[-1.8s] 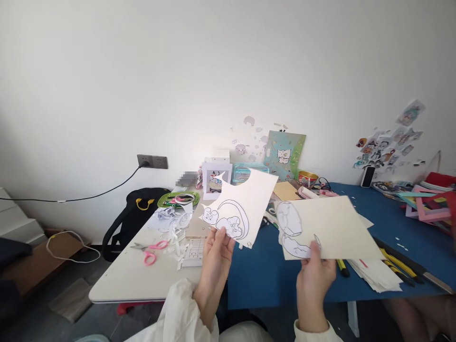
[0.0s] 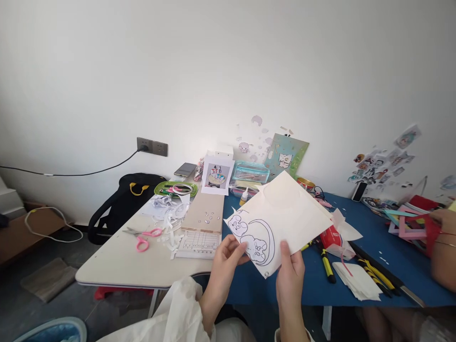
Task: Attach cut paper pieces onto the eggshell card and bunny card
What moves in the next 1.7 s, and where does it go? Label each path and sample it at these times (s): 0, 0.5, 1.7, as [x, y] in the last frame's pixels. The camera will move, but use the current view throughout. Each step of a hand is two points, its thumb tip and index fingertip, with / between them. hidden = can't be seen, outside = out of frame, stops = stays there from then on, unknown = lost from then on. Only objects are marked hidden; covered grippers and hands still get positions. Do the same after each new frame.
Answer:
cream sheet with bunny drawings: [269, 231] [306, 239] [257, 229]
left hand: [247, 240]/[245, 241] [240, 243]/[240, 248] [243, 251]/[245, 257]
right hand: [285, 240]/[286, 231] [313, 247]/[311, 245] [293, 213]/[295, 210]

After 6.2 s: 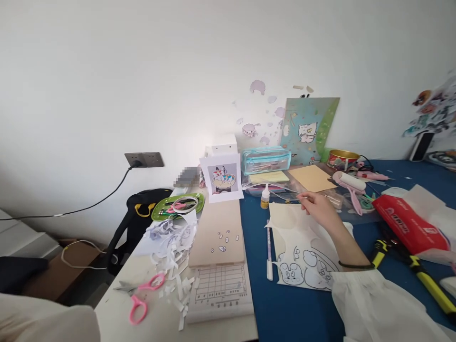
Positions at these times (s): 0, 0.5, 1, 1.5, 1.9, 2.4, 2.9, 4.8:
right hand: [302, 197]/[298, 200] [295, 201]/[287, 201] unknown

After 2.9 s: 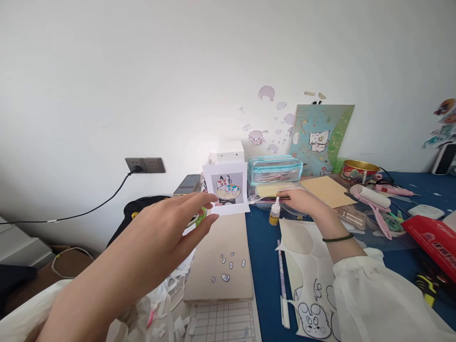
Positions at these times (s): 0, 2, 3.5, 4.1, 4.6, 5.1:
small glue bottle with yellow label: [274, 213] [274, 213] [255, 220] stops
left hand: [215, 219]/[219, 208] [215, 216]/[214, 207] [214, 216]/[215, 205] [198, 218]/[207, 203] [179, 210]/[190, 199] [146, 209]/[165, 196]
right hand: [283, 200]/[274, 198] [312, 209]/[308, 216] [258, 206]/[254, 209] unknown

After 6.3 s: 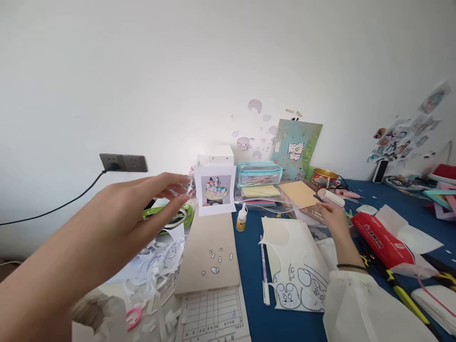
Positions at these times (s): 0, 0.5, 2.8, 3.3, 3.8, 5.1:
left hand: [187, 199]/[188, 190] [198, 205]/[196, 196] [210, 201]/[203, 198] [205, 206]/[197, 204] [204, 208]/[199, 203] [207, 207]/[205, 203]
right hand: [317, 196]/[316, 196] [309, 199]/[307, 198] unknown

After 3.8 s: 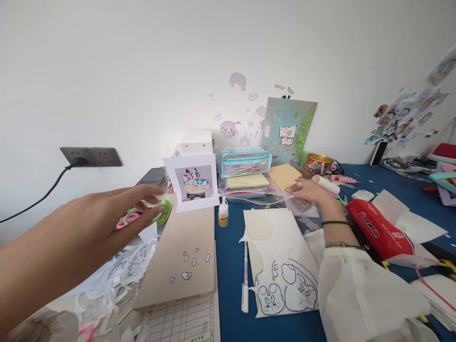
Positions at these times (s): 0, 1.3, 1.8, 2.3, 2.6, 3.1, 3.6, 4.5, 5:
left hand: [158, 209]/[159, 202] [157, 210]/[163, 202] [129, 205]/[141, 210] [133, 205]/[138, 214] [135, 203]/[141, 212] [141, 203]/[143, 210] [144, 207]/[143, 212] [145, 208]/[145, 213] [141, 208]/[136, 213]
right hand: [291, 187]/[292, 183] [290, 206]/[289, 194] unknown

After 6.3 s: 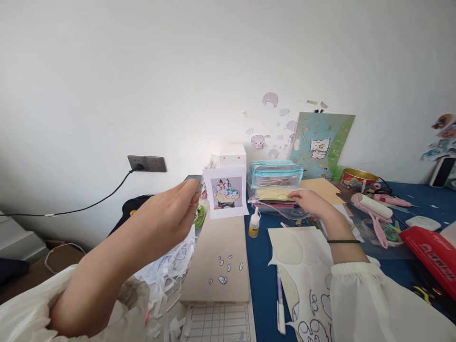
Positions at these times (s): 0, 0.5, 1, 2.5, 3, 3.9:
left hand: [197, 202]/[188, 211] [191, 201]/[188, 212] [191, 193]/[191, 203] [176, 189]/[187, 189] [180, 190]/[189, 196] [171, 188]/[169, 199]
right hand: [296, 198]/[285, 197] [296, 199]/[286, 200] [303, 192]/[296, 197] [311, 280]/[315, 254] [309, 284]/[311, 253] [316, 261]/[310, 257]

